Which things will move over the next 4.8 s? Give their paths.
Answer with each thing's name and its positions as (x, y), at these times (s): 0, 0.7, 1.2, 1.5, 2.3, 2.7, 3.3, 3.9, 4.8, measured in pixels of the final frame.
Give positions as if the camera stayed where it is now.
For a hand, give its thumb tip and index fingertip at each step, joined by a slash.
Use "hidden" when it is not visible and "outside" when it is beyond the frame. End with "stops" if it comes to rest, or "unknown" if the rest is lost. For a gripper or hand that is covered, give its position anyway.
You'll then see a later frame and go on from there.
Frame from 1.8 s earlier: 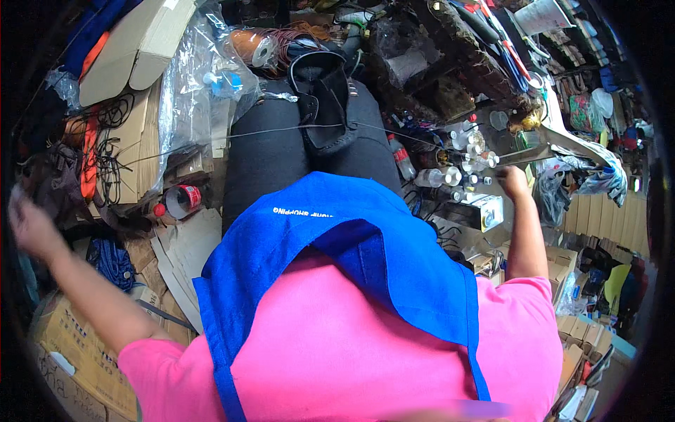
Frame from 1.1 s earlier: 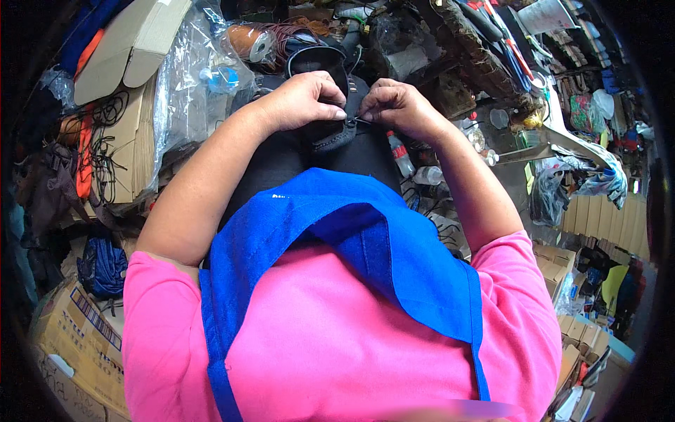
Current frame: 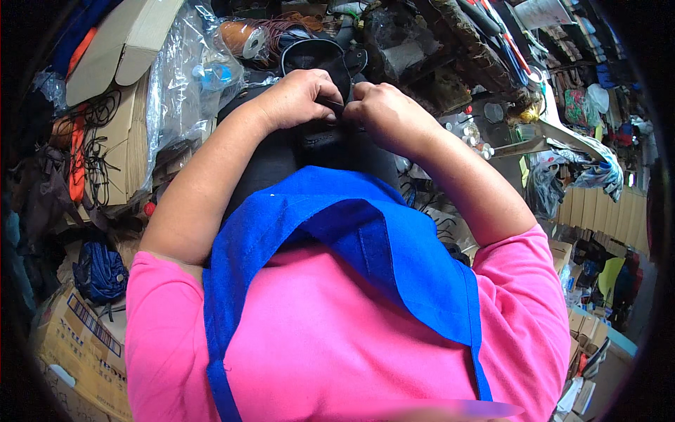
dark sewing thread: hidden (332, 123) (329, 125) (327, 123) (322, 118) (325, 112) (318, 114) (310, 137) (310, 137)
left hand: (328, 120)/(338, 105) (326, 120)/(345, 114) (323, 121)/(338, 107) (325, 124)/(333, 112) (251, 119)/(253, 108) (263, 53)/(277, 86) (212, 95)/(224, 111) (188, 416)/(217, 411) unknown
right hand: (359, 122)/(352, 121) (368, 130)/(360, 125) (362, 121)/(351, 120) (367, 122)/(355, 121) (367, 109)/(374, 106) (400, 71)/(396, 98) (412, 87)/(406, 111) (490, 341)/(438, 356) outside

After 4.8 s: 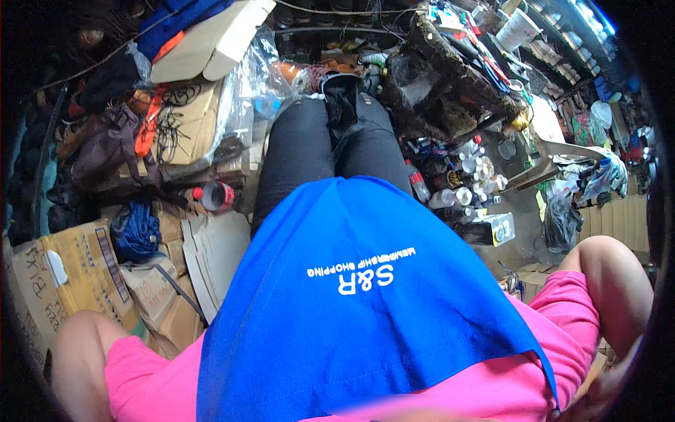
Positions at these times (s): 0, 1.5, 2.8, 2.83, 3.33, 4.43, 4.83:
black leather boot upper: (341, 103) (360, 106) (353, 100) stops
dark sewing thread: (345, 97) (345, 97) (351, 80) (352, 79) (344, 88) (343, 92) (349, 85)
metal sewing needle: hidden hidden (403, 128) (403, 125) (372, 122) (382, 124) (375, 124)
right hand: (600, 377)/(582, 376) (371, 131)/(383, 131) (408, 131)/(419, 136) (407, 131)/(417, 135) (382, 125)/(381, 118) (392, 128)/(387, 124) (382, 127)/(378, 120)

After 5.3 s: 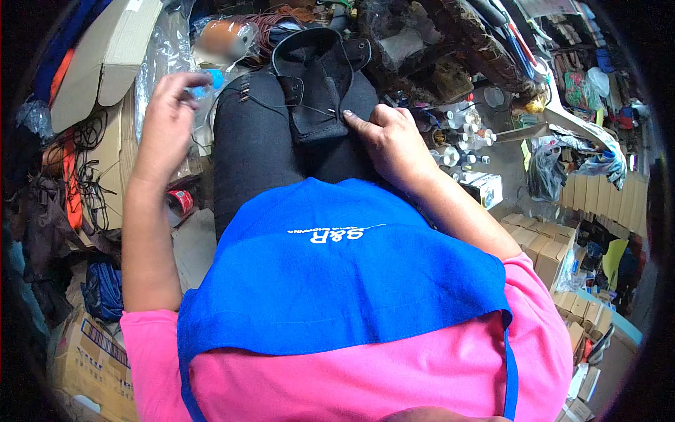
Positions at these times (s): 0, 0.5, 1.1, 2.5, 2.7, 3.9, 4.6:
dark sewing thread: (311, 109) (333, 113) (331, 115) (336, 113) (328, 111) (314, 108) (309, 108)
metal sewing needle: (333, 111) (339, 109) (339, 112) hidden (354, 101) hidden hidden
left hand: (195, 100)/(206, 80) (301, 116)/(313, 107) (305, 118)/(319, 111) (322, 115)/(323, 107) (305, 117)/(306, 110) (225, 125)/(234, 113) (34, 196)/(32, 184)
right hand: (370, 137)/(348, 118) (381, 123)/(352, 110) (373, 116)/(351, 110) (351, 112)/(354, 108) (365, 105)/(367, 102) (406, 97)/(401, 93) (476, 141)/(474, 136)

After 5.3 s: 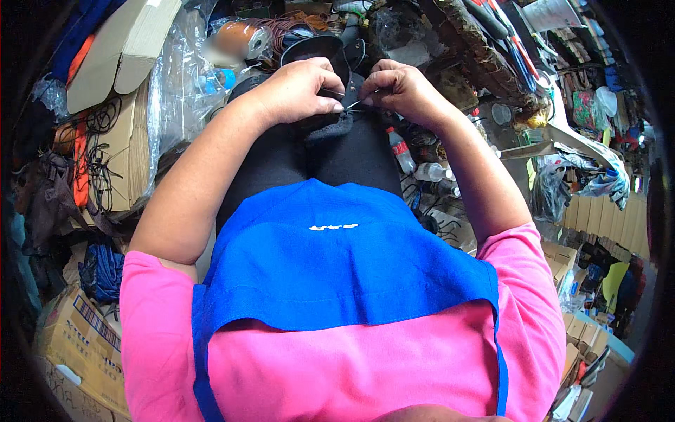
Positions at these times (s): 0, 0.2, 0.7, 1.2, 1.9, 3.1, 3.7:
black leather boot upper: (329, 87) (330, 88) (329, 90) (323, 90) (315, 87) (315, 87) (315, 80)
dark sewing thread: (343, 112) (345, 116) (338, 122) (329, 120) (316, 118) (317, 113) (298, 110)
metal sewing needle: (354, 104) (350, 111) (342, 118) hidden hidden hidden hidden
left hand: (332, 108)/(334, 91) (335, 113)/(336, 101) (328, 122)/(341, 112) (321, 119)/(333, 106) (250, 133)/(250, 120) (234, 100)/(242, 105) (293, 72)/(269, 70)
right hand: (371, 104)/(362, 97) (365, 115)/(357, 106) (370, 125)/(355, 119) (360, 122)/(344, 119) (376, 122)/(391, 134) (433, 110)/(429, 114) (324, 112)/(338, 95)

